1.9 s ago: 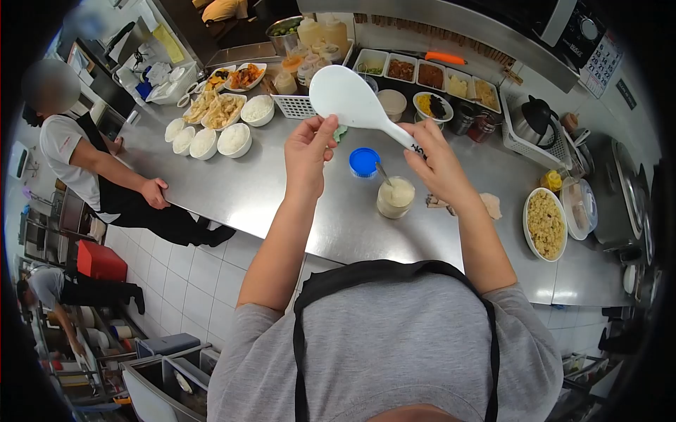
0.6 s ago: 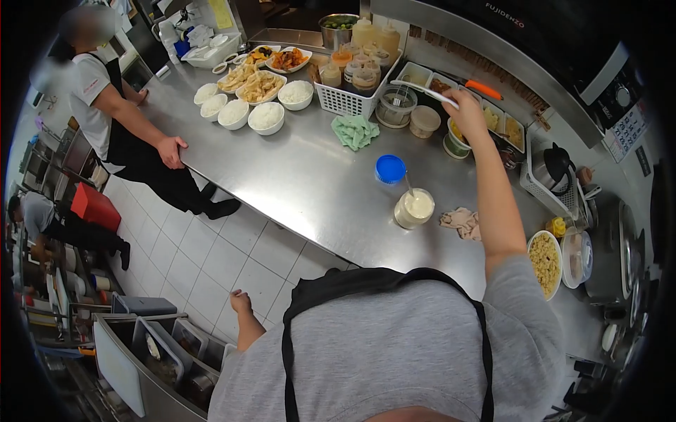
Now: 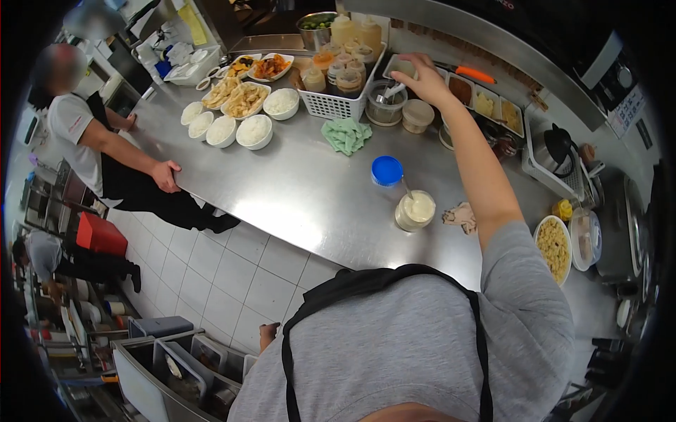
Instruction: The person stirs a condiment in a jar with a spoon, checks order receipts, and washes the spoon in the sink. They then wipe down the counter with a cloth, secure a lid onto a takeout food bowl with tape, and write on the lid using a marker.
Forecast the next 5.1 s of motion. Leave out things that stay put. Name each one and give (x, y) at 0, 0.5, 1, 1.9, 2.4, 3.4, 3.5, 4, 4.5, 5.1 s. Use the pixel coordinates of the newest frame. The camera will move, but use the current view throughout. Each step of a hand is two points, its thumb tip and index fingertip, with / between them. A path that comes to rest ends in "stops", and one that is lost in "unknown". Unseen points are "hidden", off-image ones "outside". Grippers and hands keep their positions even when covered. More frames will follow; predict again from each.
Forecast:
beige cloth: (459, 217) (476, 226) (482, 270) (514, 260) (487, 268) (482, 264) (479, 268) (502, 366) (476, 360) (567, 293)
left hand: (280, 321)/(277, 326) (337, 277)/(341, 266) (478, 272)/(479, 263) (517, 243)/(517, 235) (486, 266)/(495, 255) (509, 227)/(511, 240) (520, 233)/(515, 245) (535, 332)/(529, 303) (504, 369)/(552, 342) (434, 239)/(436, 221)
right hand: (395, 74)/(402, 56) (477, 234)/(477, 222) (483, 274)/(499, 249) (532, 272)/(539, 272) (512, 279)/(522, 272) (495, 283)/(510, 266) (490, 289)/(504, 272) (516, 372)/(527, 367) (502, 366)/(508, 361) (550, 251)/(561, 242)

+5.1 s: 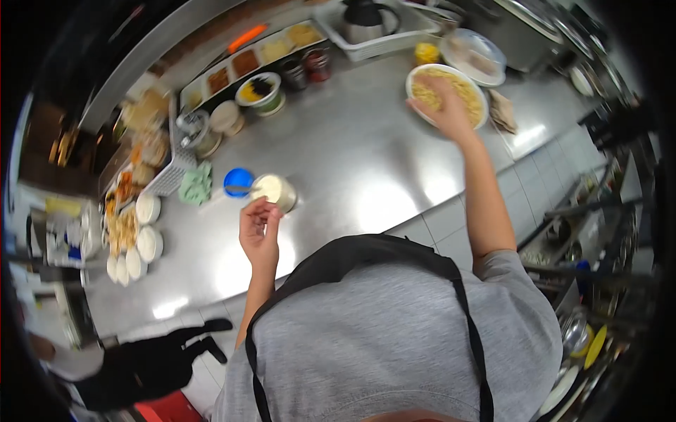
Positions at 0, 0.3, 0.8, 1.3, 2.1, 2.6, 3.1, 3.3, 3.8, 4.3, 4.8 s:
jar of creamy white condiment: (274, 193) (274, 193) (285, 196) (294, 187) (295, 186) (283, 193) (217, 238) stops
metal spoon: (243, 190) (243, 190) (251, 190) (284, 178) (281, 173) (266, 185) (195, 236) (186, 240) stops
left hand: (280, 212)/(268, 197) (277, 219)/(226, 208) (300, 204)/(262, 182) (307, 204)/(258, 175) (307, 206)/(259, 178) (290, 216)/(243, 191) (87, 254)/(77, 254) (91, 231)/(82, 233) (100, 199)/(89, 198) (112, 204)/(101, 200) (66, 190)/(61, 175)
right hand: (413, 105)/(420, 84) (251, 196)/(241, 177) (252, 200)/(249, 188) (272, 177)/(279, 173) (270, 161)/(280, 166) (255, 178)/(264, 179) (187, 230)/(194, 232) (180, 232)/(187, 236) stops

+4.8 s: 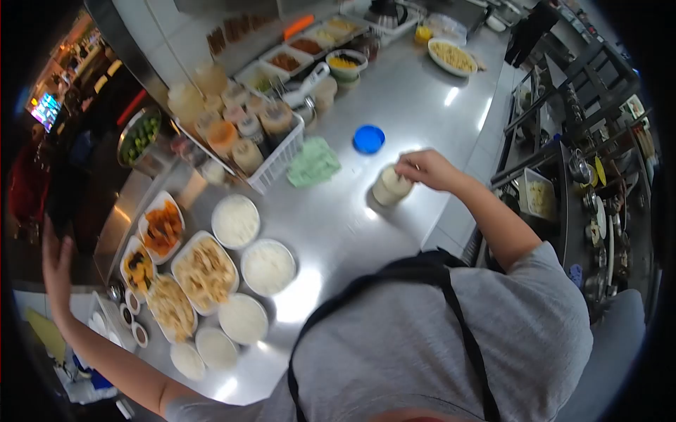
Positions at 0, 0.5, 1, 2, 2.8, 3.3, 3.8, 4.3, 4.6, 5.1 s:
jar of creamy white condiment: (392, 186) (392, 186) (391, 199) (423, 246) (377, 192) (392, 175) (391, 176) (386, 165) stops
metal spoon: (401, 174) (408, 162) (420, 165) (420, 165) (420, 165) (420, 165) (417, 150) (418, 128) (413, 126) (427, 128)
green cloth: (313, 162) (313, 162) (313, 162) (391, 220) (495, 135) (464, 102) stops
blue jar lid: (369, 139) (369, 139) (384, 139) (446, 130) stops
left hand: (66, 243)/(51, 219) (397, 237)/(340, 193) (419, 190)/(372, 198) (461, 230)/(405, 276) (408, 183)/(355, 189) (420, 173)/(374, 168) (421, 175)/(368, 170) (416, 166)/(364, 158) (416, 164)/(363, 155) (413, 167)/(361, 151)
right hand: (399, 168)/(403, 173) (405, 165)/(402, 165) (418, 146)/(400, 143) (386, 204)/(382, 225) (488, 137)/(482, 131) (448, 141)/(426, 122) (422, 154)/(418, 159) (417, 124)/(417, 130) (413, 116)/(410, 121) (430, 128)/(423, 130)

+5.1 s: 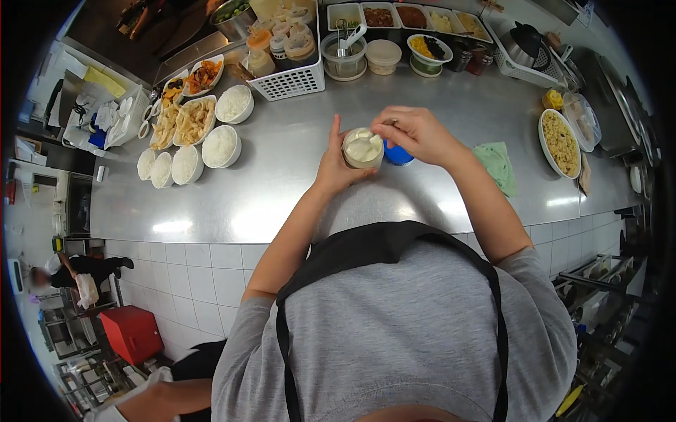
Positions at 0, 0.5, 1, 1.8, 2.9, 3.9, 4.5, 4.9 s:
metal spoon: (379, 132) (369, 119) (363, 123) (369, 123) (373, 122) (368, 118) (380, 115) (382, 118)
right hand: (377, 131)/(375, 130) (363, 114)/(369, 123) (355, 123)/(365, 132) (363, 118)/(372, 123) (365, 121)/(373, 123) (362, 108)/(366, 123) (374, 101)/(381, 113) (375, 106)/(379, 118)

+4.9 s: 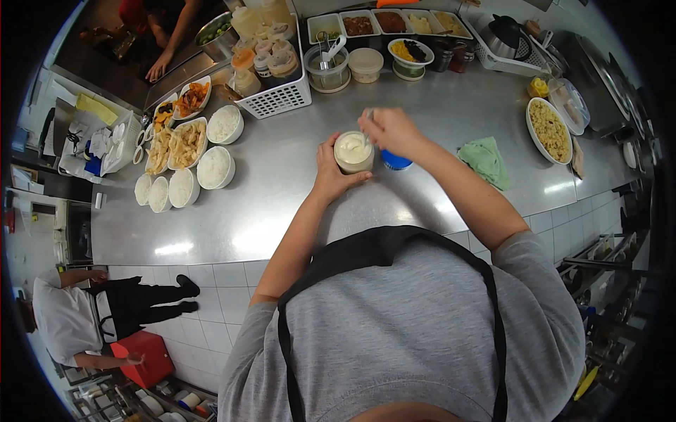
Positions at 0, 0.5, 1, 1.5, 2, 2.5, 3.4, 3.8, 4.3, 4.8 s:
metal spoon: (368, 128) (363, 123) (350, 128) (360, 130) (352, 137) (359, 118) (353, 134) (357, 124) (359, 141) (358, 137)
right hand: (360, 116)/(366, 127) (356, 112)/(365, 120) (345, 124)/(350, 124) (358, 131)/(359, 134) (346, 128)/(356, 136) (354, 103)/(359, 115) (344, 132)/(354, 137) (352, 111)/(360, 119) (349, 127)/(358, 137) (351, 127)/(359, 133)

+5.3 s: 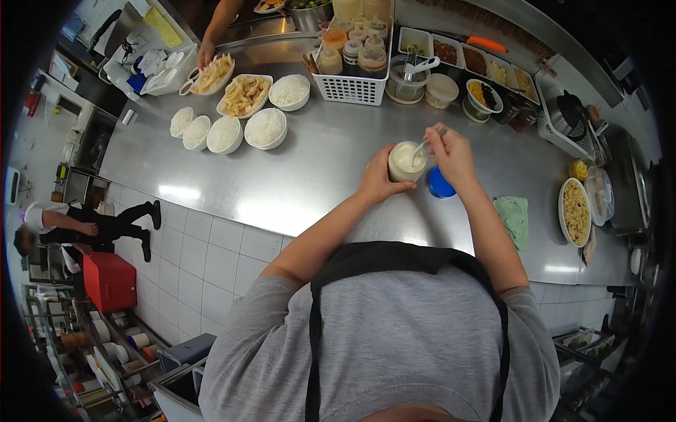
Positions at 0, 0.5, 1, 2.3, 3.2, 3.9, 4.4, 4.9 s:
metal spoon: (426, 143) (434, 156) stops
white bowl of rice: (265, 128) (265, 128) (263, 109) (257, 92) (252, 48) stops
white bowl of rice: (224, 134) (224, 134) (224, 134) (224, 134) (224, 135) (268, 69) stops
white bowl of rice: (196, 133) (196, 133) (196, 133) (196, 133) (196, 133) (196, 133) (203, 125) (226, 92)
white bowl of rice: (182, 121) (182, 121) (182, 121) (182, 121) (182, 121) (182, 121) (183, 116) (209, 76)
left hand: (414, 187)/(396, 145) (256, 166)/(262, 169) (232, 123)/(255, 121) (256, 101)/(264, 111) (190, 153)/(205, 153) (173, 161)/(184, 161) (165, 133)/(175, 129) (194, 90)/(201, 91)
right hand: (427, 131)/(430, 141) (453, 184)/(465, 162) (452, 191)/(459, 171) (435, 210)/(437, 213) (414, 217)/(418, 218) (412, 215)/(418, 217) (411, 211)/(418, 215) (411, 208)/(419, 214)

